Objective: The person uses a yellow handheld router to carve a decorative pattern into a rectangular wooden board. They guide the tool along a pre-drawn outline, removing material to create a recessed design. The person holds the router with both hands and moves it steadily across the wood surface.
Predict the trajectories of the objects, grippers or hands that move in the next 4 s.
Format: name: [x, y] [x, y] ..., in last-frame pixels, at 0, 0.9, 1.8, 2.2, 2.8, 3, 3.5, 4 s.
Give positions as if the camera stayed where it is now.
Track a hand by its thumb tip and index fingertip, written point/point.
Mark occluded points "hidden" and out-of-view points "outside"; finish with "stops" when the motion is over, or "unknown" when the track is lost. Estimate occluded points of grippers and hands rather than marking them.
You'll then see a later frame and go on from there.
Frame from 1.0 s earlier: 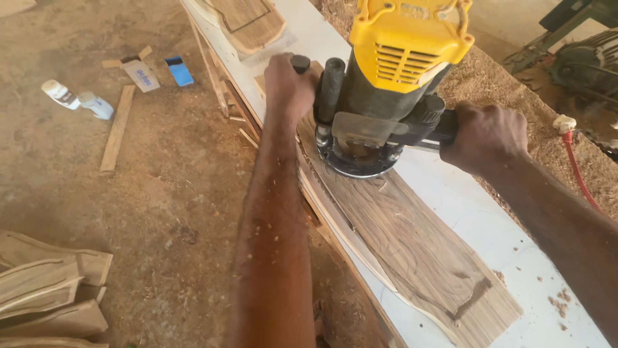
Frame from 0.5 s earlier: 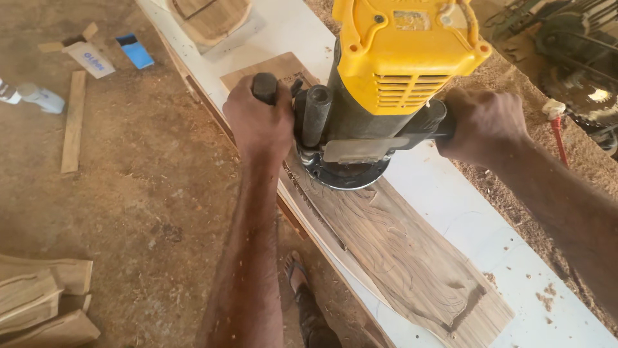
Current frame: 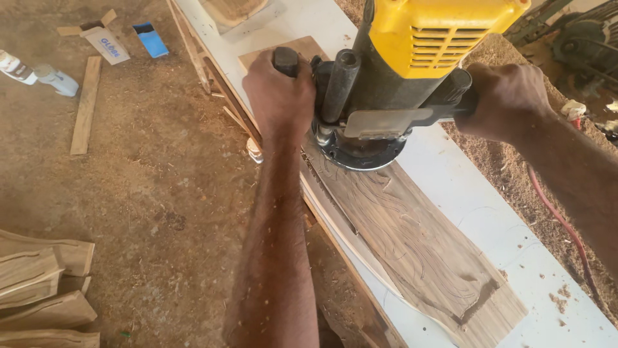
yellow and black handheld router: [394, 73] [391, 60] [377, 48] [371, 53] [362, 61] [372, 60] [373, 72] [376, 80]
left hand: [300, 57]/[296, 64] [298, 46]/[294, 50] [283, 33]/[277, 41] [271, 43]/[265, 47] [271, 45]/[267, 51] [277, 42]/[275, 53] [290, 38]/[283, 55] [303, 38]/[297, 51]
right hand: [468, 106]/[471, 94] [463, 88]/[465, 80] [451, 81]/[454, 79] [435, 62]/[440, 61] [438, 88]/[445, 82] [445, 92]/[451, 86] [451, 119]/[459, 108] [456, 137]/[464, 129]

